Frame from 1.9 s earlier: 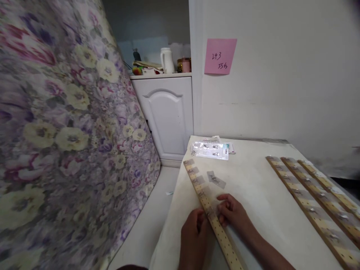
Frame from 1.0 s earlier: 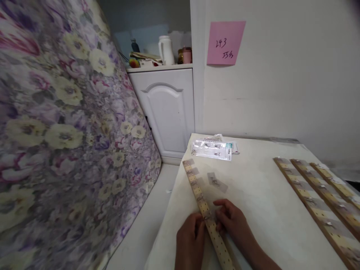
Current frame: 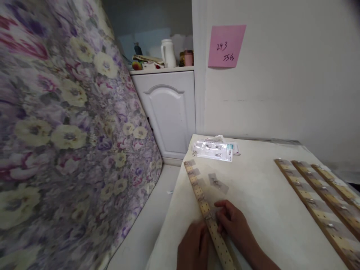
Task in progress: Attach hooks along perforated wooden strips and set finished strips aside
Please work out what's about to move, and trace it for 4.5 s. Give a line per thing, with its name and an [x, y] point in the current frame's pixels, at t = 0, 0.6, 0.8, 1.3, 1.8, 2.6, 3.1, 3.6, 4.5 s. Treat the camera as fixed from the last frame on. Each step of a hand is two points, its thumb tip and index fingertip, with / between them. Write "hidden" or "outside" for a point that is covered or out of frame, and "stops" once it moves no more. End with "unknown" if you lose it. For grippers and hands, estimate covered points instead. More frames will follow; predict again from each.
clear adhesive hook: [223, 187] [223, 187] [223, 187] [223, 187] [223, 187] [223, 187] [222, 187] [235, 201] [222, 238]
left hand: [206, 231]/[211, 229] [205, 241]/[209, 224] [207, 240]/[211, 226] [206, 239]/[211, 228] [206, 240]/[211, 229] [205, 242]/[211, 229] unknown
right hand: [218, 213]/[215, 208] [218, 213]/[215, 208] [217, 213]/[215, 209] [216, 214]/[214, 209] [213, 216]/[214, 209] [218, 212]/[217, 205] [224, 190]/[226, 185] [239, 198]/[238, 201] [227, 233]/[223, 237]

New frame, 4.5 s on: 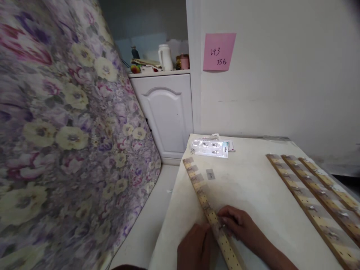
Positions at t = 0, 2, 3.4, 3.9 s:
left hand: [207, 234]/[213, 231] [210, 249]/[216, 236] [211, 250]/[216, 238] [211, 249]/[218, 239]

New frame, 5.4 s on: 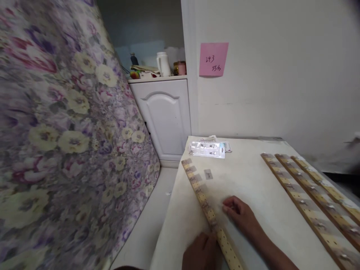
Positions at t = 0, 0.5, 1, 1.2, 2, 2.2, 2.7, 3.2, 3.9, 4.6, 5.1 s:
clear adhesive hook: [208, 174] [207, 174] [221, 196] [223, 228] [223, 260] [228, 256] [232, 246] [230, 243] [233, 248] [235, 250] [236, 252]
right hand: [224, 207]/[225, 207] [208, 177]/[211, 178] [228, 198]/[230, 203] [227, 226]/[232, 231] [224, 234]/[227, 232] [235, 245]/[238, 248] [232, 238]/[232, 242] [233, 235]/[234, 240] [237, 236]/[235, 241] [238, 240]/[235, 241] [238, 240]/[235, 242]

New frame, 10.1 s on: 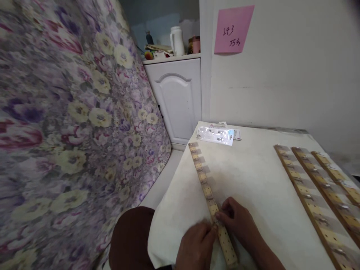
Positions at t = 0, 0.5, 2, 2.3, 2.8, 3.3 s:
clear adhesive hook: [212, 200] [212, 200] [212, 200] [212, 200] [212, 200] [219, 197]
clear adhesive hook: [218, 221] [218, 221] [220, 219] [220, 219] [220, 219] [228, 214]
right hand: [219, 214]/[225, 213] [225, 208]/[226, 212] [238, 228]/[236, 229] [239, 240]/[240, 243] [221, 245]/[229, 222] [234, 238]/[236, 220]

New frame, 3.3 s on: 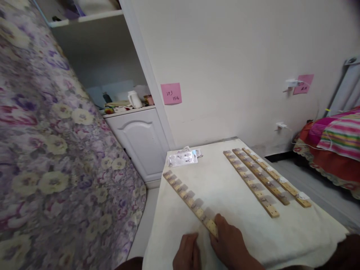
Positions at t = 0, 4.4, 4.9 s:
perforated wooden strip: [190, 202] [234, 179] [234, 179]
clear adhesive hook: [188, 197] [232, 175] [232, 175]
clear adhesive hook: [197, 206] [239, 185] [239, 185]
clear adhesive hook: [207, 217] [246, 197] [246, 197]

